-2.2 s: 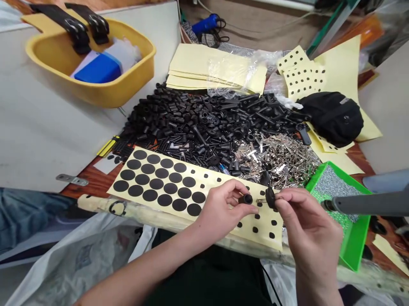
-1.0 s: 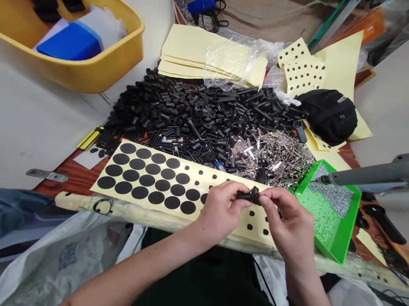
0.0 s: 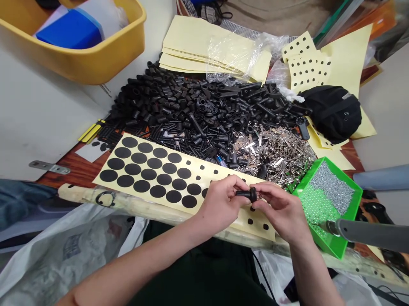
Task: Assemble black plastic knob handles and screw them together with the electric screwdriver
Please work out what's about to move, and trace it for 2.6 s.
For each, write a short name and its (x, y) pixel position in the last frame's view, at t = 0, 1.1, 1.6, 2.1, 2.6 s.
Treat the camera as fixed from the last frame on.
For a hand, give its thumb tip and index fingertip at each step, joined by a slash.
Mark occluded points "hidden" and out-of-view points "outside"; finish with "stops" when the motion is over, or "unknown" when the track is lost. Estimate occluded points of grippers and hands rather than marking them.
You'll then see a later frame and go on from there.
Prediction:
short black plastic sleeve: (243, 194) (241, 208) stops
round black knob with metal stem: (253, 195) (249, 208) (250, 209) (250, 209) (249, 213)
left hand: (246, 199)/(249, 194) (250, 217)/(245, 209) (248, 218)/(245, 211) (243, 213)/(246, 209) (242, 212)/(246, 211)
right hand: (251, 201)/(252, 190) (250, 213)/(246, 202) (250, 216)/(250, 198) (250, 221)/(251, 195) (251, 222)/(246, 200)

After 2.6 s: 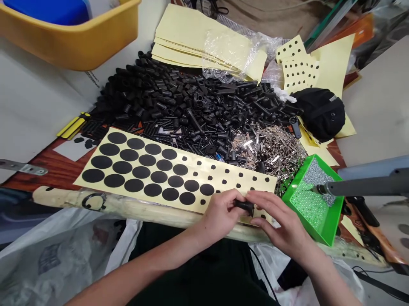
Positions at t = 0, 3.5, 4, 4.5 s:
short black plastic sleeve: (242, 205) hidden (246, 161) (253, 162)
round black knob with metal stem: (251, 208) hidden (253, 160) (261, 161)
black plastic lever handle: hidden hidden (221, 134) (235, 160)
left hand: (243, 208)/(247, 207) (184, 115)/(192, 113) (211, 125)/(212, 125) (231, 137)/(233, 146)

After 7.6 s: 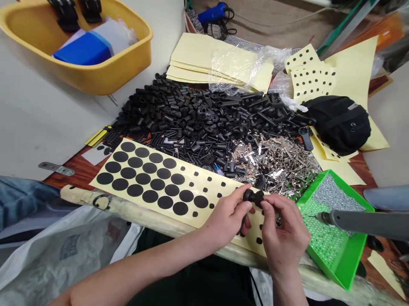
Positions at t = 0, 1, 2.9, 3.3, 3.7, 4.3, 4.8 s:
round black knob with metal stem: (259, 198) (255, 199) (262, 210) (263, 211) (272, 215) (287, 230) (286, 229)
black plastic lever handle: (245, 213) (247, 206) (249, 228) (251, 229) (260, 232) (277, 248) (276, 248)
gray electric screwdriver: (374, 223) (374, 223) (374, 223) outside outside outside outside
left hand: (250, 203)/(253, 185) (253, 206)/(252, 185) (265, 212)/(262, 215) (270, 212)/(262, 217) (280, 219)/(273, 221) (296, 236)/(288, 231) (295, 235)/(287, 232)
right hand: (267, 203)/(265, 201) (261, 206)/(259, 202) (286, 227)/(277, 226) unknown

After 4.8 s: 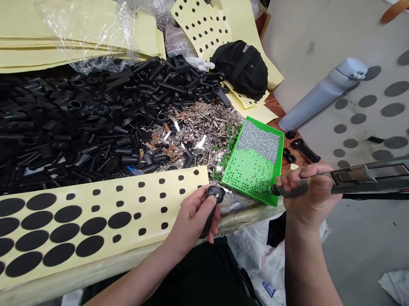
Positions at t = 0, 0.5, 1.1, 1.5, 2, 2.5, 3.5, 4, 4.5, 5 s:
gray electric screwdriver: (348, 180) (345, 180) (342, 181) (343, 181) (341, 183) (341, 179) (341, 181) (345, 189) (307, 201) (283, 202)
right hand: (317, 171)/(311, 179) (312, 171)/(307, 179) (307, 173)/(304, 179) (305, 174)/(304, 179) (303, 176)/(302, 179) (304, 174)/(300, 177) (305, 176)/(302, 178) (335, 186)/(318, 180) unknown

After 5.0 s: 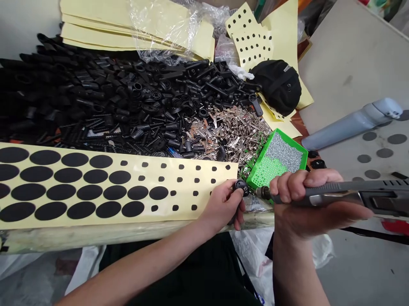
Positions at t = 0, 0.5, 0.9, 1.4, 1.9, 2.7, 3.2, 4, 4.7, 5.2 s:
gray electric screwdriver: (345, 195) (337, 193) (330, 191) (316, 185) (398, 206) (386, 195) (382, 194) (376, 199) (329, 178) (325, 178)
left hand: (247, 190)/(246, 193) (247, 190)/(246, 193) (248, 191)/(247, 193) (248, 191)/(247, 193) (250, 193)/(248, 191) (253, 191)/(247, 192) (251, 192)/(247, 191) (249, 193)/(245, 184) (249, 194)/(250, 190) (250, 194)/(250, 190)
right hand: (372, 209)/(313, 189) (354, 208)/(306, 187) (326, 199)/(299, 188) (284, 172)/(287, 182) outside/(366, 188) (358, 197)/(330, 188) (353, 195)/(328, 187) outside/(359, 189) (393, 205)/(307, 178) (384, 203)/(302, 178)

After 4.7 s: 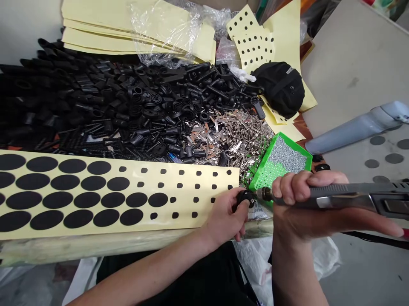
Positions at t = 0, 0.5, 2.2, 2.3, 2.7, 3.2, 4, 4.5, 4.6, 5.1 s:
round black knob with metal stem: (247, 198) (246, 199) (239, 196) (231, 193) (220, 196) (219, 205) (211, 191) (200, 190) (199, 188) (202, 192)
black plastic lever handle: (240, 213) (239, 214) (228, 221) (222, 218) (211, 215) (206, 221) (205, 216) (195, 213) (196, 212) (195, 199)
left hand: (252, 202)/(253, 197) (253, 202)/(253, 197) (251, 218)/(237, 178) (242, 215)/(227, 174) (226, 222)/(220, 178) (225, 232)/(233, 197) (224, 212)/(217, 177) (197, 187)/(206, 174) (195, 185)/(208, 174) (197, 204)/(208, 167)
right hand: outside/(317, 192) outside/(311, 192) (349, 208)/(370, 192) unknown

